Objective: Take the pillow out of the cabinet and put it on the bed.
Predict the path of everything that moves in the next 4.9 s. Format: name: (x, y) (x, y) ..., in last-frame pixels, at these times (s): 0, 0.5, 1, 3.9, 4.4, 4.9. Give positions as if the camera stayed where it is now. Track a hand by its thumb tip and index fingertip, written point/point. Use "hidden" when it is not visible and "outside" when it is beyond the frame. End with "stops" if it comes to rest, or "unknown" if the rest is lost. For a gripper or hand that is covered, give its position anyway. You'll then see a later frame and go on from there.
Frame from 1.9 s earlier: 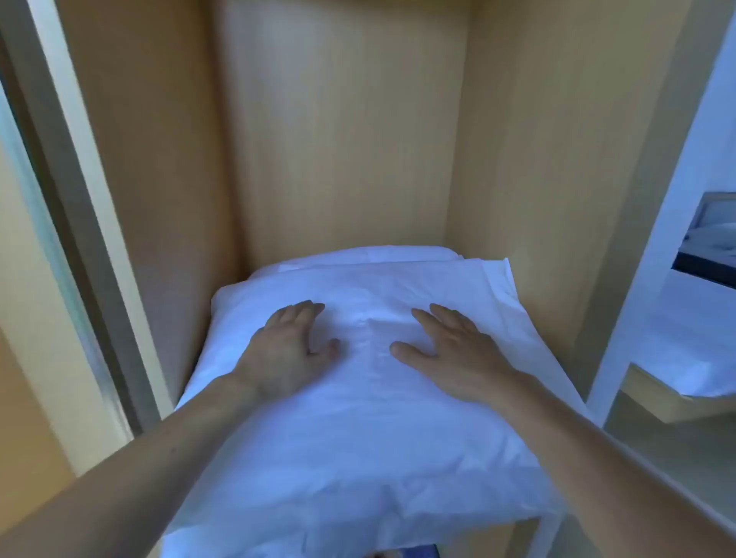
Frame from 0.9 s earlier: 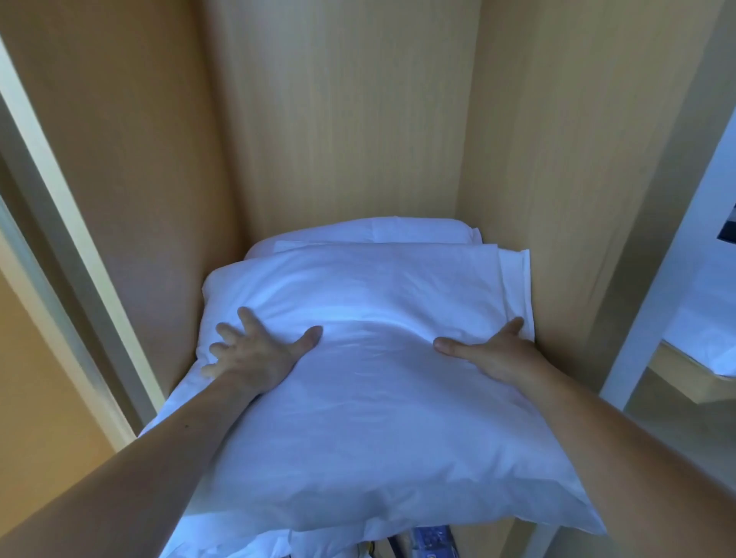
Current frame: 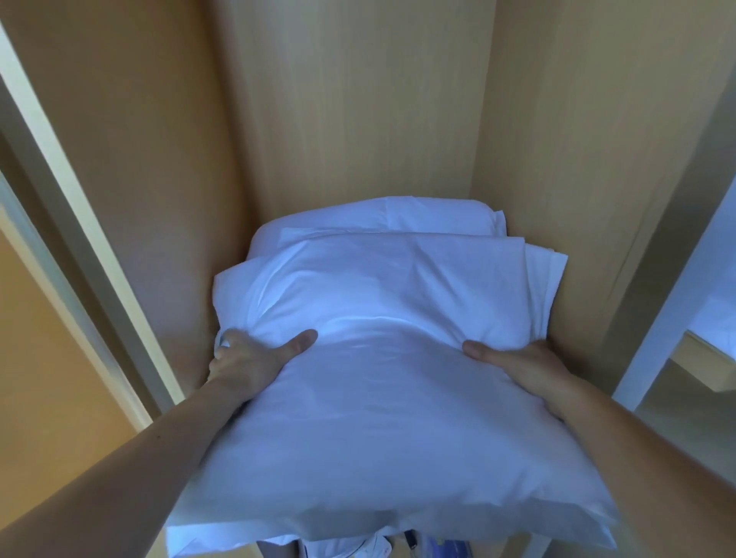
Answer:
thick white folded pillow: (379, 221) (383, 221) (392, 225) (631, 163) hidden outside
white cloth pillowcase: (385, 380) (390, 382) (404, 393) outside hidden outside
left hand: (318, 331)/(245, 345) (323, 341)/(243, 346) (325, 355)/(234, 354) unknown
right hand: (464, 347)/(506, 344) (466, 354)/(507, 345) (479, 370)/(506, 353) unknown

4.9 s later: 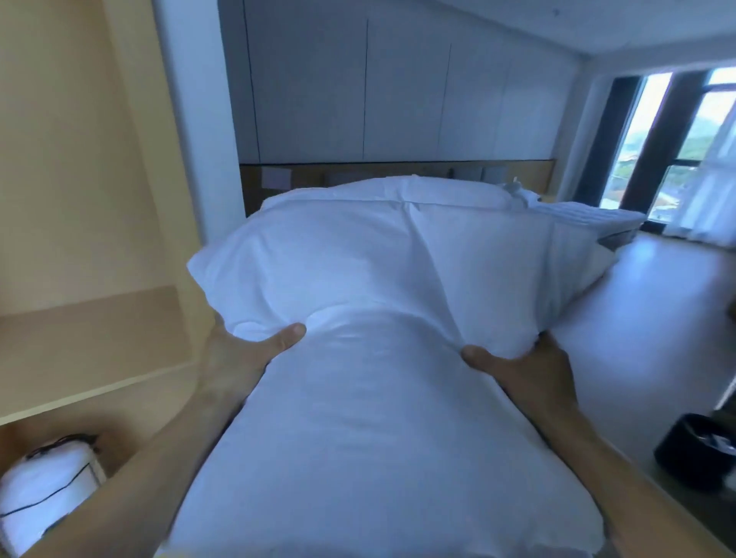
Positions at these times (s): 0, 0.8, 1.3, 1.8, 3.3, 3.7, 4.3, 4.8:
thick white folded pillow: (397, 192) (496, 182) (505, 172) (524, 163) (522, 163) (514, 169) (500, 199) (499, 201)
white cloth pillowcase: (385, 374) (476, 266) (491, 234) (512, 212) (525, 191) (519, 193) (512, 219) (512, 223)
left hand: (300, 325)/(255, 319) (440, 235)/(415, 238) (466, 210)/(443, 216) (492, 192)/(470, 198) (510, 182)/(498, 187) (507, 185)/(495, 191) (501, 215)/(491, 222) (500, 218)/(492, 227)
right hand: (461, 352)/(506, 330) (524, 260)/(547, 256) (526, 228)/(544, 227) (539, 208)/(554, 207) (539, 185)/(544, 186) (530, 188)/(534, 188) (517, 214)/(520, 217) (518, 218)/(521, 221)

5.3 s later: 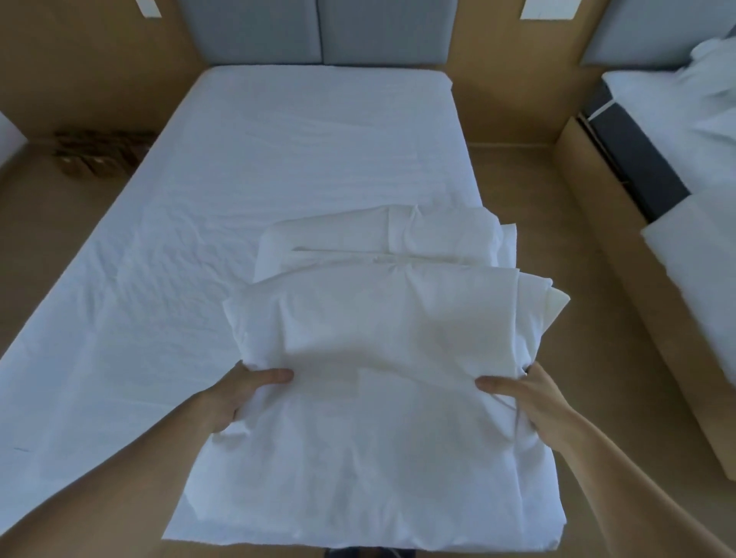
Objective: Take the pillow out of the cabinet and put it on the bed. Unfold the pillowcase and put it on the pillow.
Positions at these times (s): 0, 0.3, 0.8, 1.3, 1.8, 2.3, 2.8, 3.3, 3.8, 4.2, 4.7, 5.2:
white cloth pillowcase: (385, 397) (373, 398) (390, 378) (438, 413) (529, 370) (719, 278) outside (655, 92) (577, 33) (515, 14) (429, 24) (392, 50)
left hand: (300, 381)/(293, 367) (286, 383)/(277, 375) (301, 339)/(299, 318) (343, 397)/(323, 396) (425, 329)/(406, 302) (629, 232)/(598, 206) (706, 166)/(673, 151) (601, 70)/(578, 66) (539, 14)/(523, 15) (480, 7)/(466, 12) (403, 30)/(395, 38) (381, 59)/(376, 71)
right hand: (475, 396)/(484, 374) (457, 390)/(491, 368) (494, 360)/(528, 336) (545, 389)/(569, 378) (645, 354)/(675, 331) outside outside (725, 73)/outside (617, 12)/(625, 3) outside outside (387, 31)/(379, 26)

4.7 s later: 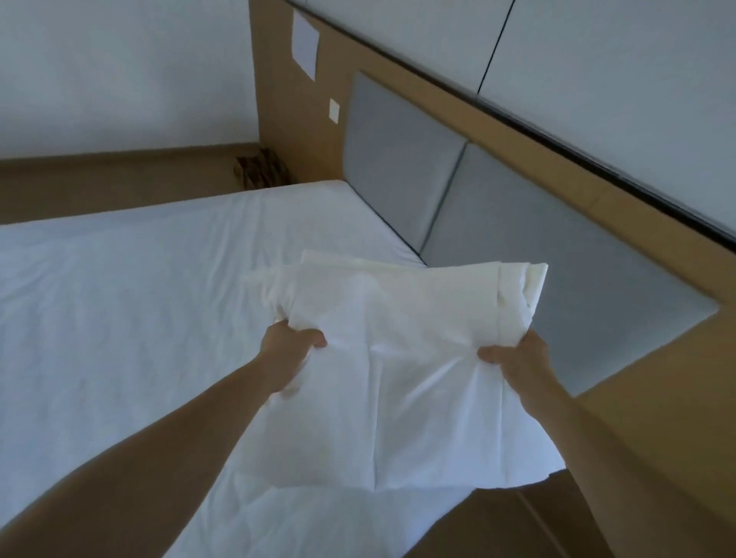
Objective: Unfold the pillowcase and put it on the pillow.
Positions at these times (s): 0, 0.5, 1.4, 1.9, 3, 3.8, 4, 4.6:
white cloth pillowcase: (397, 374) (406, 328) (401, 345) (396, 351) (399, 354) (411, 332) (407, 342) (405, 348)
left hand: (325, 343)/(312, 338) (353, 328)/(336, 335) (343, 376)/(303, 361) (365, 385)/(319, 372) (355, 336)/(318, 315) (373, 302)/(360, 277) (369, 348)/(329, 339) (368, 378)/(350, 384)
right hand: (475, 356)/(494, 332) (444, 299)/(444, 284) (407, 323)/(402, 292) (391, 330)/(377, 294) (410, 321)/(424, 326) (428, 349)/(432, 362) (427, 361)/(444, 387) (416, 321)/(429, 289)

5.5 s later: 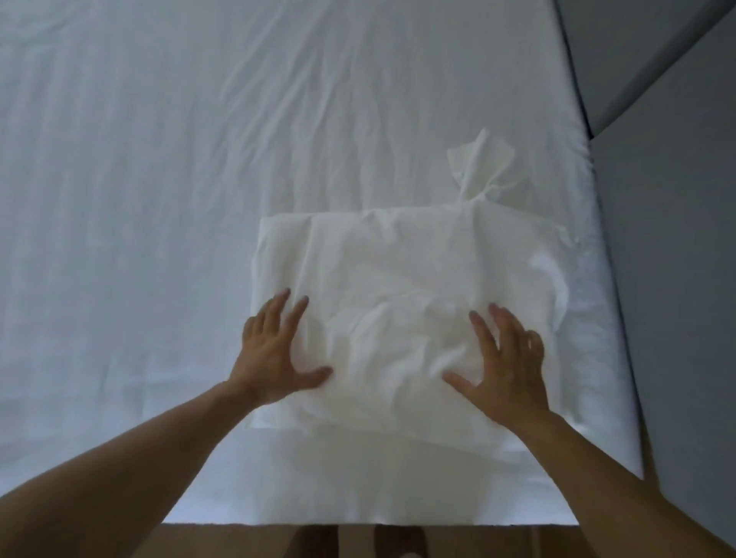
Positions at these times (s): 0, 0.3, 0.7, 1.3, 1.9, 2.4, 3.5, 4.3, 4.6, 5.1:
white cloth pillowcase: (408, 322) (408, 322) (399, 307) (429, 221) (423, 254) (428, 216) (434, 123) (421, 218) (425, 251) (427, 323)
left hand: (331, 372)/(301, 295) (304, 426)/(336, 357) (320, 295)/(347, 276) (322, 46)/outside (299, 306)/(311, 250) (312, 160)/(303, 185) (354, 140)/(328, 118) (337, 352)/(326, 352) (315, 367)/(319, 361) (289, 466)/(284, 462)
right hand: (445, 373)/(478, 313) (401, 458)/(406, 364) (475, 414)/(488, 344) (581, 34)/outside (478, 349)/(478, 283) (511, 194)/(517, 206) (483, 134)/(496, 120) (440, 353)/(457, 343) (506, 378)/(494, 371) (504, 470)/(514, 463)

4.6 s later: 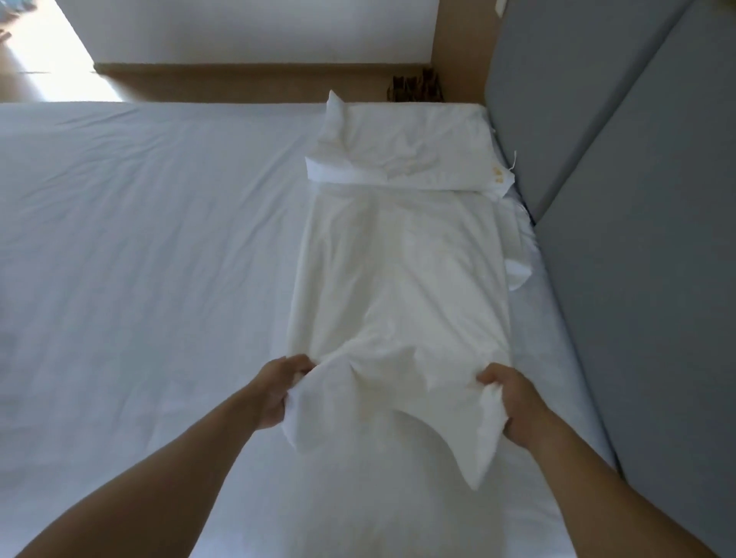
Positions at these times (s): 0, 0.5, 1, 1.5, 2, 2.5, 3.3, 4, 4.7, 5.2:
white cloth pillowcase: (405, 282) (410, 345) (414, 336) (456, 356) (445, 378) (462, 373) (462, 373) hidden hidden hidden
left hand: (318, 372)/(320, 374) (285, 482)/(279, 484) (327, 481)/(315, 465) (375, 508)/(362, 483) (339, 551)/(311, 518) (285, 449)/(251, 384) outside outside outside outside
right hand: (473, 380)/(466, 382) (484, 482)/(496, 486) (450, 409)/(467, 397) (582, 429)/(575, 419) (589, 540)/(607, 506) (440, 440)/(456, 372) outside outside outside outside

